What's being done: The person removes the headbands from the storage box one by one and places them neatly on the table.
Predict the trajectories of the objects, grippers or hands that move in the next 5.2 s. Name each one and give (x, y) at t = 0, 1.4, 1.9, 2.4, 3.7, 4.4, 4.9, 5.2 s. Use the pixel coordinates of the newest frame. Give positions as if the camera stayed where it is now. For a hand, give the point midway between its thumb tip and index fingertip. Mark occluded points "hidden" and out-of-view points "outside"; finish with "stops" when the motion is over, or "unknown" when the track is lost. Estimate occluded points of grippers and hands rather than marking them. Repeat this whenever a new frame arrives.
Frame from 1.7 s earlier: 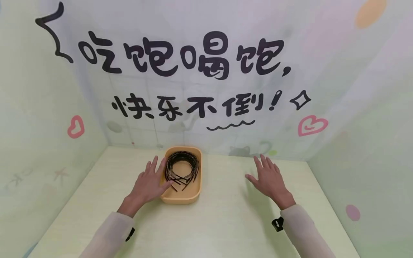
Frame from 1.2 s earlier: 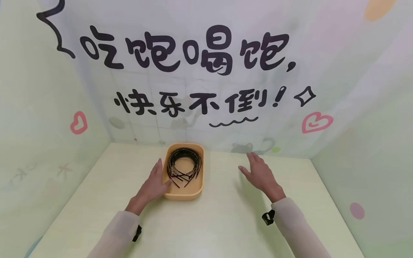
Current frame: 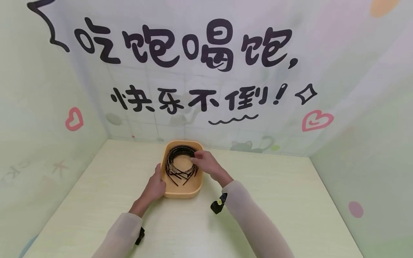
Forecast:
black toothed headband: hidden (183, 158) (182, 157) (185, 157) (193, 154) (205, 153) (213, 153) (216, 154)
right hand: (187, 157) (187, 155) (188, 154) (191, 158) (202, 155) (213, 154) (221, 154) (224, 155)

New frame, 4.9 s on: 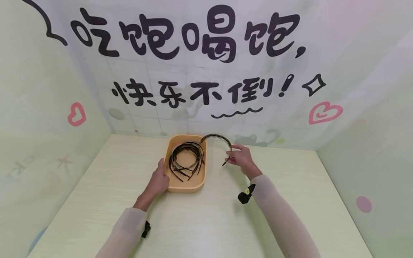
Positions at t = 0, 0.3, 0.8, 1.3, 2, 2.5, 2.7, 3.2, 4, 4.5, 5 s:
black toothed headband: (216, 148) (219, 148) (222, 149) (223, 152) (222, 157) stops
right hand: (224, 149) (227, 150) (230, 151) (231, 154) (229, 157) (230, 158) (231, 158) (233, 159) (216, 151) (200, 151) (187, 150)

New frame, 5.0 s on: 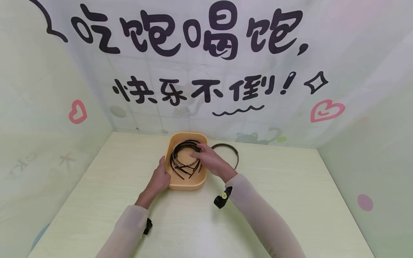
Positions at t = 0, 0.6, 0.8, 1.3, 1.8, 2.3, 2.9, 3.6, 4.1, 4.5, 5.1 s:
black toothed headband: hidden hidden hidden hidden (184, 153) (184, 154) (184, 152) (185, 148) (187, 144) (186, 142) (185, 138)
right hand: (188, 148) (188, 150) (188, 151) (188, 151) (189, 151) (188, 154) (190, 153) (192, 149) (195, 146) (195, 145) (195, 141)

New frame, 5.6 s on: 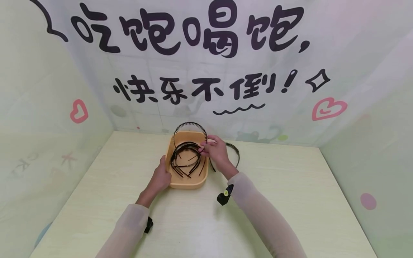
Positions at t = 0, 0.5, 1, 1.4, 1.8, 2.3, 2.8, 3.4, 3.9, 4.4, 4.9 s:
black toothed headband: (190, 139) (205, 140) (224, 146) (234, 154) (241, 155) (247, 156) (253, 157) stops
right hand: (199, 140) (212, 141) (231, 145) (240, 151) (247, 152) (253, 153) (259, 155) (261, 156) stops

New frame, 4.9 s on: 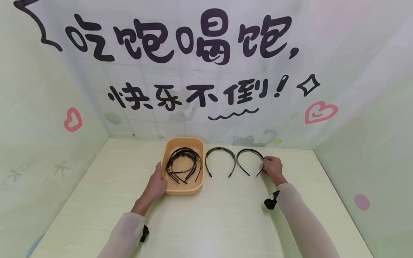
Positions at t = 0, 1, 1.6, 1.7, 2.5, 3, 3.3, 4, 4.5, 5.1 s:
right hand: (258, 159) (249, 151) (213, 151) (208, 152) (186, 158) (184, 158) (185, 156) (185, 155) (190, 159) (193, 156)

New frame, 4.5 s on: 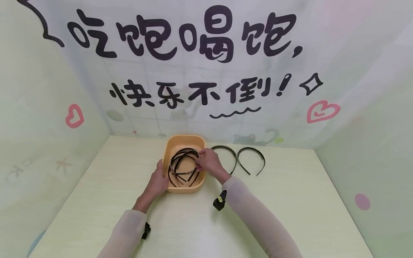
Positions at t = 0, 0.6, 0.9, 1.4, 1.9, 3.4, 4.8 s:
black toothed headband: (186, 161) (189, 159) (191, 156) (195, 150) (196, 146) (205, 139) (220, 166)
right hand: (191, 157) (194, 154) (195, 152) (197, 149) (200, 146) (213, 139) (227, 162)

